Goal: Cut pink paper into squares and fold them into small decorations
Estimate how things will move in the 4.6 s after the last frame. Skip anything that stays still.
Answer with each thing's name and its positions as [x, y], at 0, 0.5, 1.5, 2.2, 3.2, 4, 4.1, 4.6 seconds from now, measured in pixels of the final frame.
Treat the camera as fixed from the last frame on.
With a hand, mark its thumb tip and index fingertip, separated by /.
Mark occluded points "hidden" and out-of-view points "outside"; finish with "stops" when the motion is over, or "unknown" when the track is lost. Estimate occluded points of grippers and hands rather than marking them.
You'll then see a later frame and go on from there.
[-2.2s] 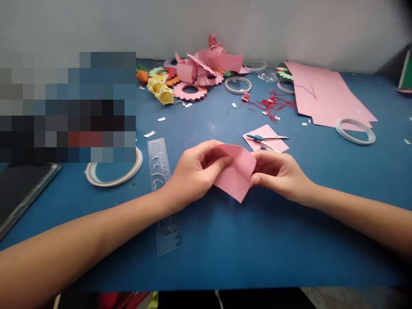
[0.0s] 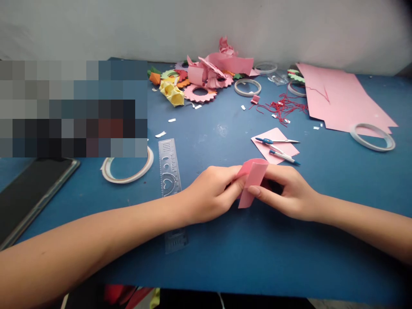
small pink origami paper: [253, 180] [250, 172] [254, 179] [254, 181] [236, 175] stops
left hand: [249, 178]/[246, 195] [251, 173]/[248, 179] [251, 178]/[244, 196] [252, 181]/[242, 197] [227, 178]/[232, 170] [226, 181]/[232, 171] [226, 181]/[232, 171] [223, 164]/[227, 167]
right hand: [250, 190]/[244, 187] [251, 185]/[265, 192] [258, 179]/[278, 196] [258, 184]/[268, 196] [250, 188]/[240, 179] [250, 174]/[240, 166] [250, 171]/[239, 159] [253, 203]/[246, 198]

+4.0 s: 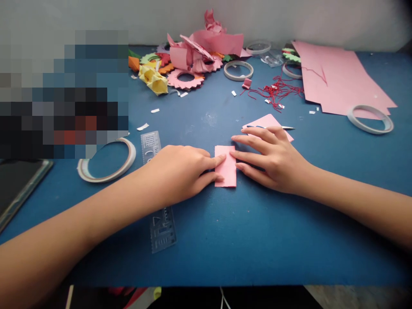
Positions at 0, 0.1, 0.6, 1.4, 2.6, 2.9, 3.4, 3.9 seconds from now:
small pink origami paper: [225, 167] [226, 166] [225, 166] [232, 156] [229, 169] [228, 173] [233, 171] [235, 168]
left hand: [216, 174]/[222, 162] [216, 174]/[222, 163] [211, 156]/[217, 159] [212, 151]/[219, 149] [230, 178]/[240, 164] [224, 165]/[237, 168] [225, 166]/[233, 136] [238, 193]/[231, 169]
right hand: [240, 165]/[230, 158] [241, 162]/[229, 150] [243, 196]/[236, 191] [250, 163]/[242, 163] [250, 158]/[250, 160] [248, 165]/[244, 161] [247, 162]/[256, 173] [251, 161]/[255, 167]

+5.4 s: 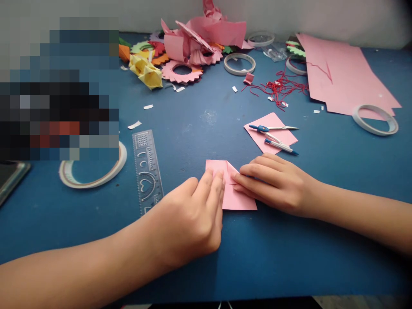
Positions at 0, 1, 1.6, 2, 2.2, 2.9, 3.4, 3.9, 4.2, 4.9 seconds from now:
left hand: [226, 204]/[229, 187] [241, 214]/[233, 183] [243, 213]/[233, 182] [243, 214]/[233, 182] [242, 214]/[233, 182] [241, 213]/[232, 185] [241, 212]/[232, 184] [241, 213]/[232, 185] [239, 211]/[231, 185] [218, 206]/[230, 184]
right hand: [241, 188]/[238, 183] [242, 190]/[235, 181] [242, 189]/[234, 180] [243, 188]/[234, 180] [243, 188]/[232, 180] [240, 185]/[233, 172] [241, 185]/[234, 171] [242, 184]/[234, 168] stops

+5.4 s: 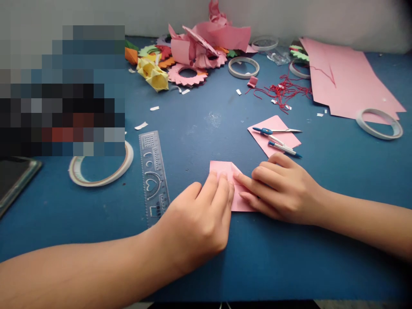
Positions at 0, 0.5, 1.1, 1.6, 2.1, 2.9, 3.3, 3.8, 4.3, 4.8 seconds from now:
left hand: [227, 204]/[235, 186] [226, 205]/[236, 187] [215, 200]/[229, 186] [226, 200]/[233, 184] [218, 187]/[224, 168] [220, 190]/[226, 177] [218, 180]/[225, 169] [221, 187]/[224, 181] [222, 189]/[223, 183] [218, 192]/[220, 187]
right hand: [244, 193]/[237, 178] [246, 183]/[238, 174] [246, 185]/[238, 176] [242, 191]/[233, 165] [252, 189]/[269, 200] [253, 175]/[252, 177] [252, 176]/[256, 183] [249, 173]/[242, 165] [249, 177]/[231, 169] [249, 177]/[230, 169]

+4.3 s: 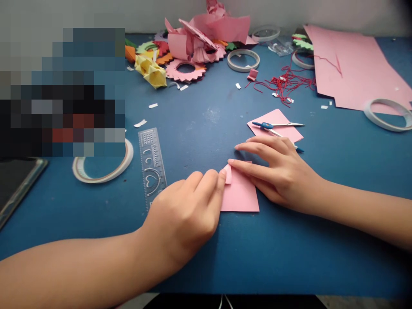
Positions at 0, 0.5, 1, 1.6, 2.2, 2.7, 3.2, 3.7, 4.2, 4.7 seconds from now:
left hand: [219, 184]/[222, 179] [216, 187]/[219, 182] [217, 194]/[223, 180] [226, 197]/[234, 177] [224, 206]/[219, 199] [221, 196]/[209, 202] [226, 190]/[228, 170] [222, 191]/[229, 169] [218, 186]/[224, 177] [216, 195]/[220, 187]
right hand: [249, 172]/[230, 164] [249, 173]/[229, 164] [248, 172]/[229, 164] [248, 171]/[230, 164] [248, 171]/[230, 164] [248, 170]/[240, 162] [247, 171]/[248, 170] [249, 181]/[241, 182] [245, 185]/[240, 183] [243, 185]/[239, 183]

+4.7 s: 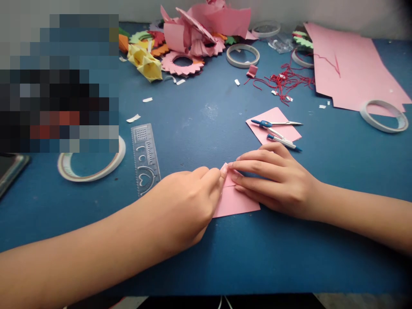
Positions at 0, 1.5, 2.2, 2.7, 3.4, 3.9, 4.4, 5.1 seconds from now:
small pink origami paper: [231, 191] [227, 194] [228, 193] [230, 192] [229, 190] [225, 189] [231, 183] [228, 182]
left hand: [214, 194]/[217, 186] [224, 184]/[230, 165] [219, 182]/[209, 185] [222, 187]/[228, 169] [218, 216]/[212, 204] [201, 206]/[194, 216] [220, 198]/[221, 189] [230, 222]/[232, 198]
right hand: [241, 185]/[238, 183] [241, 192]/[235, 185] [240, 201]/[234, 186] [239, 221]/[253, 200] [241, 217]/[251, 198] [242, 212]/[244, 197] [240, 193]/[246, 191] [239, 191]/[244, 188]

